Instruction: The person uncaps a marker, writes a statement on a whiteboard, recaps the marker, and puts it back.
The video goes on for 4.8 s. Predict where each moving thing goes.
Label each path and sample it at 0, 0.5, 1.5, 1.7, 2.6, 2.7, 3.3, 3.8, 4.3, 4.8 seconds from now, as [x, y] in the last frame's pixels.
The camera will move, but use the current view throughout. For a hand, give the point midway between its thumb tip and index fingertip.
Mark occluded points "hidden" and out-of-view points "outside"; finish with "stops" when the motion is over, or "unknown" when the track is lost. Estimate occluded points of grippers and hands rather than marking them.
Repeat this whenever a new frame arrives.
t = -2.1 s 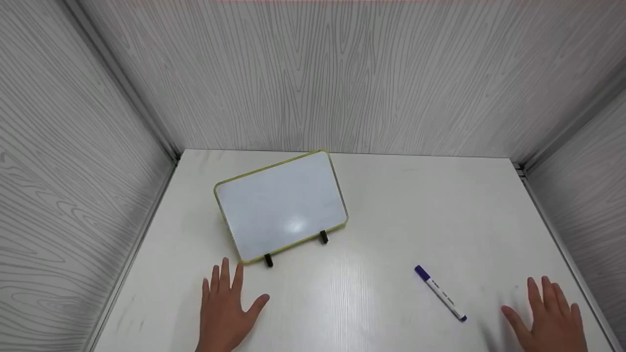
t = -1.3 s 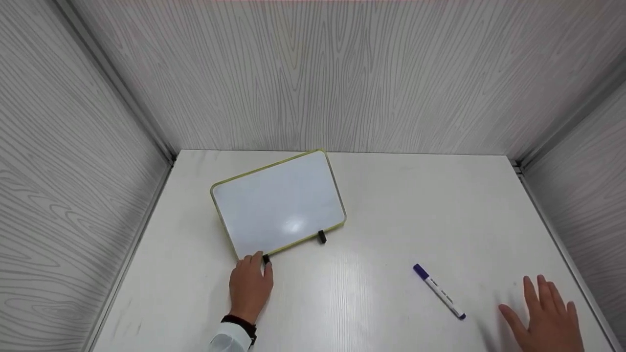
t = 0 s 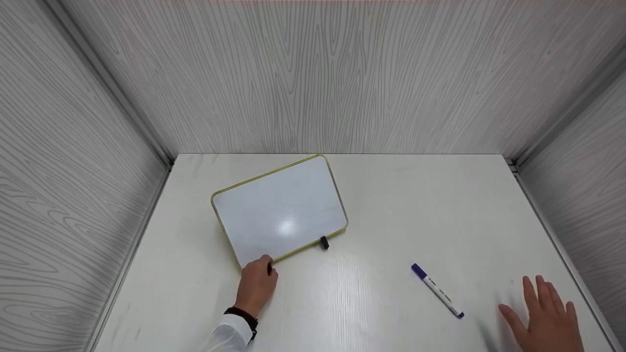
yellow-framed whiteboard with black stand: [280, 212] [295, 222] [317, 238] [321, 241] [339, 252] [340, 253] [351, 260] [353, 263] [356, 265] [359, 267]
left hand: [271, 264] [279, 274] [291, 289] [293, 293] [302, 304] [304, 305] [311, 311] [312, 313] [314, 315] [317, 319]
right hand: [509, 284] [509, 284] [506, 283] [506, 283] [505, 284] [505, 284] [503, 284] [482, 285] [445, 288] [430, 287]

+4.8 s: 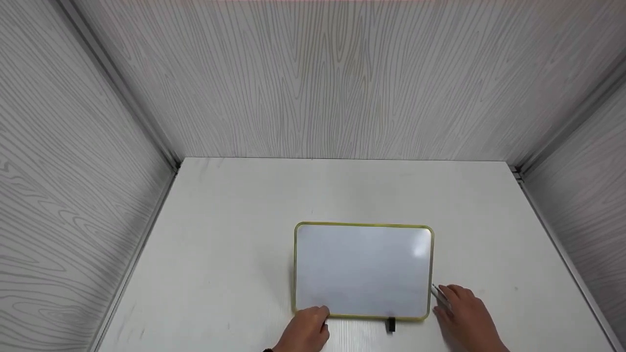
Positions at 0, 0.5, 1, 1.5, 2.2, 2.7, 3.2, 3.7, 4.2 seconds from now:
white marker with blue end: [442, 298] [444, 298] [483, 287] [461, 295] [431, 306] [405, 320] [384, 334] [376, 350] outside
blue marker cap: hidden hidden [470, 263] [443, 274] [409, 294] [381, 312] hidden hidden hidden
left hand: [320, 322] [321, 323] [322, 322] [322, 321] [327, 323] [361, 319] [373, 327] [367, 351] outside
right hand: [433, 293] [439, 293] [477, 283] [456, 289] [423, 302] [398, 317] [379, 329] [367, 349] outside

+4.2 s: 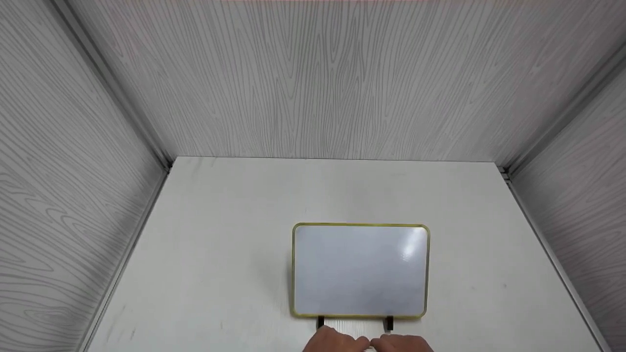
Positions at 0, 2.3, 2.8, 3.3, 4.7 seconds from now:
white marker with blue end: [371, 349] [406, 325] [400, 321] [390, 304] [328, 274]
right hand: outside [372, 315] [370, 306] [364, 292] [311, 262]

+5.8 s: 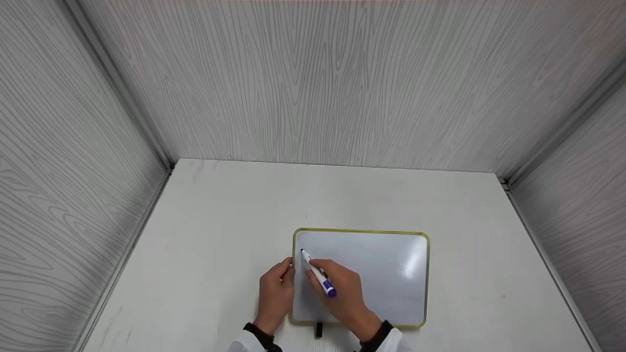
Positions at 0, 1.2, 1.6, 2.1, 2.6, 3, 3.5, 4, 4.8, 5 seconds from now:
white marker with blue end: [320, 275] [323, 302] [324, 292] [331, 290] [336, 283] [334, 275] [334, 282] [336, 298] [341, 295] [343, 295]
right hand: [304, 263] [309, 290] [308, 282] [316, 279] [320, 272] [319, 265] [319, 272] [320, 286] [326, 285] [327, 284]

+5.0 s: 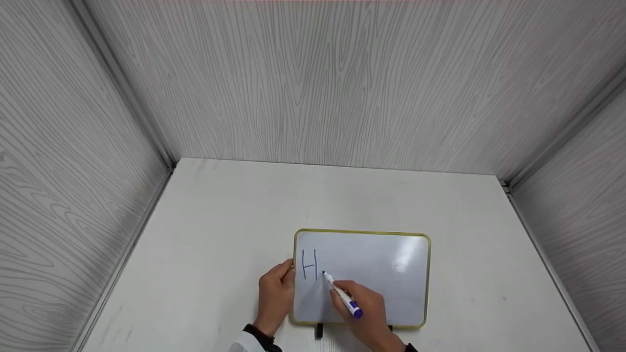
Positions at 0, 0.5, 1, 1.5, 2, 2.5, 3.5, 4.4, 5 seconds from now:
white marker with blue end: [343, 295] [352, 289] [341, 290] [343, 298] [352, 297] [364, 287] [364, 274] [364, 293] [368, 298]
right hand: [328, 284] [336, 279] [326, 279] [328, 288] [336, 286] [349, 275] [348, 263] [347, 283] [352, 286]

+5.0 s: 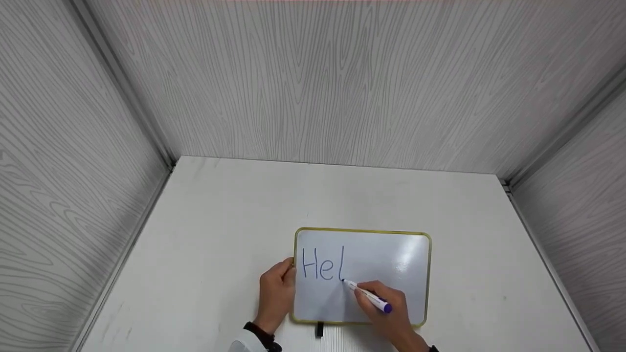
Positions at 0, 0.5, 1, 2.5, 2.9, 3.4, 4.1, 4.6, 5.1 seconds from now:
white marker with blue end: [369, 296] [375, 275] [375, 269] [375, 299] [382, 291] [377, 288] [382, 290] [383, 289] [396, 289]
right hand: [353, 285] [359, 265] [359, 259] [359, 288] [365, 280] [361, 277] [366, 280] [367, 277] [379, 277]

